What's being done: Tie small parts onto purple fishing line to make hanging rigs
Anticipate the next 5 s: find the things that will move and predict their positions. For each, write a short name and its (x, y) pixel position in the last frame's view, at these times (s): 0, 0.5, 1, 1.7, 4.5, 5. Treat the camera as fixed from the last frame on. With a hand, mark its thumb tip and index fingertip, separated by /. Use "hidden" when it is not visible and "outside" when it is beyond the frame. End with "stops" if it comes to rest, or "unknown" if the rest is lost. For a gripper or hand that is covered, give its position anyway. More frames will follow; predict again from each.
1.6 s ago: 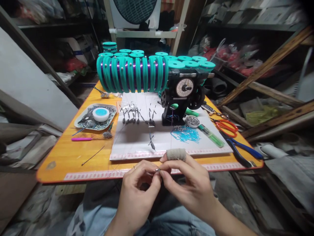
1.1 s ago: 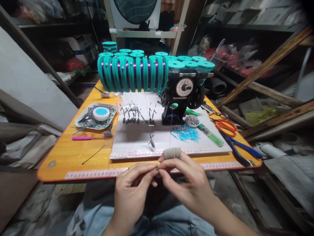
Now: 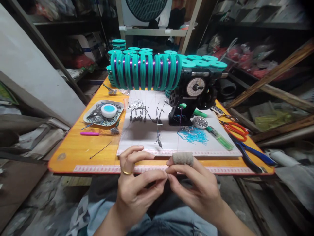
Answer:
blue-handled pliers: (249, 155) (249, 155) (249, 155) (249, 155) (271, 176) (159, 219)
small swivel with blue sleeve: (166, 172) (170, 174) (156, 189) (132, 195) hidden (137, 202)
fishing line rig with gray sinker: (160, 143) (161, 144) (155, 149) (152, 151) hidden (149, 152)
left hand: (158, 171)/(165, 176) (162, 176)/(164, 177) (156, 187)/(157, 189) (122, 167)/(122, 167) unknown
right hand: (172, 174)/(168, 173) (175, 175)/(173, 174) (166, 190)/(158, 193) (145, 194)/(135, 198) (254, 182)/(258, 161) (162, 220)/(152, 194)

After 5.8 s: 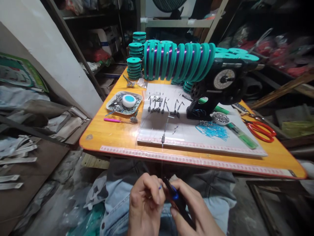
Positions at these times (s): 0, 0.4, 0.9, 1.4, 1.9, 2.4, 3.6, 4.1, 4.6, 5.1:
blue-handled pliers: (176, 197) (173, 204) (293, 157) (280, 155) stops
red-handled scissors: (258, 128) (258, 128) (258, 128) (258, 128) (258, 128) (258, 128) (258, 128) (264, 129) (263, 157) (187, 205)
small swivel with blue sleeve: (160, 187) (159, 189) (158, 179) (161, 179) (167, 158) (166, 151) hidden hidden hidden (170, 177)
fishing line rig with gray sinker: (163, 139) (158, 139) (158, 135) (162, 135) (177, 139) (175, 137) (179, 137) (178, 136) (178, 135) (182, 137)
left hand: (133, 191)/(156, 207) (133, 182)/(151, 203) (135, 173)/(153, 194) (134, 171)/(153, 191) (139, 149)/(161, 175) (138, 138)/(157, 164) unknown
right hand: (172, 210)/(167, 199) (166, 212)/(165, 209) (267, 154)/(280, 144) (175, 172)/(160, 149) (171, 143)/(159, 138) (177, 138)/(165, 130) (190, 139)/(166, 125) (268, 117)/(257, 117) (265, 150)/(262, 136) (188, 199)/(178, 180)

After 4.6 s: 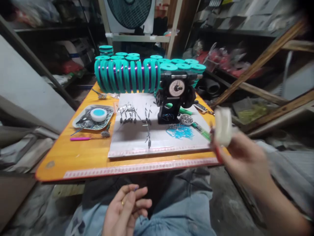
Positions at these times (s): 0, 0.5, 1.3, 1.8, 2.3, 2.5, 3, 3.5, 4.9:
red-handled scissors: (217, 149) (163, 214) (203, 177) (215, 122) stops
small swivel with blue sleeve: hidden (139, 191) (137, 189) (150, 175) hidden hidden hidden hidden hidden
fishing line rig with gray sinker: (150, 143) (153, 144) (131, 145) (146, 137) (134, 124) (132, 124) (132, 124) (132, 124) hidden
left hand: (141, 189)/(135, 187) (138, 190)/(139, 190) (137, 189)/(138, 188) (145, 186)/(143, 173) (88, 157)/(90, 155) (91, 153)/(92, 151) (98, 154)/(102, 149) (117, 147)/(123, 141) unknown
right hand: (213, 145)/(209, 133) (160, 209)/(149, 191) (191, 171)/(191, 154) (209, 121)/(205, 120) (131, 114)/(128, 99) (141, 101)/(139, 104) (147, 100)/(145, 105) (141, 101)/(139, 102) (138, 207)/(139, 213)

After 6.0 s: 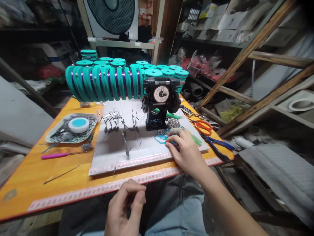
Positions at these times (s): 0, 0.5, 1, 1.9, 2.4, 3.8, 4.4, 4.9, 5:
small swivel with blue sleeve: hidden (165, 141) (165, 144) (160, 146) (166, 142) (145, 201) (142, 198) (147, 193) (147, 194)
fishing line rig with gray sinker: (127, 152) (127, 145) (129, 142) (131, 142) hidden (121, 163) (121, 158) (119, 159) (118, 159)
left hand: (142, 188)/(144, 194) (160, 152)/(157, 143) (164, 145)/(163, 149) (159, 143)/(159, 147) unknown
right hand: (168, 142)/(166, 143) (168, 141)/(166, 145) (170, 143)/(167, 144) (162, 146)/(161, 145) (171, 143)/(168, 143) (144, 199)/(144, 199) (144, 197)/(145, 193) (145, 195)/(145, 195) (144, 196)/(144, 195)

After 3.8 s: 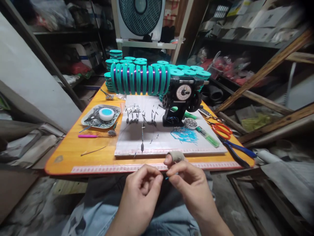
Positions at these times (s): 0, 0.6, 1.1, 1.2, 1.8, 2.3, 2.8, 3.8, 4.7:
left hand: (162, 175)/(162, 182) (158, 176)/(157, 181) (159, 181)/(162, 180) (157, 181)/(161, 181) (156, 181)/(160, 184) (154, 181)/(159, 185) (153, 181)/(158, 186) (152, 184)/(157, 185) (151, 184)/(155, 187)
right hand: (165, 176)/(166, 176) (165, 175)/(165, 173) (166, 174)/(164, 175) (165, 175)/(164, 176) (164, 177)/(163, 177) (163, 178)/(163, 177) (162, 178)/(162, 178) (159, 180)/(158, 181) (158, 180)/(157, 181)

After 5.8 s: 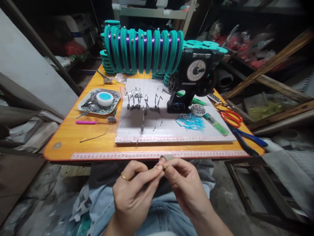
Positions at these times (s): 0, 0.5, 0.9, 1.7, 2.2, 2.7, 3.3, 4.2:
fishing line rig with gray sinker: (142, 129) (140, 120) stops
left hand: (156, 172)/(163, 168) (154, 168)/(162, 166) (157, 169)/(161, 172) (155, 168)/(160, 175) (155, 169)/(160, 176) (154, 170)/(160, 175) (154, 170)/(159, 176) (150, 166)/(155, 172)

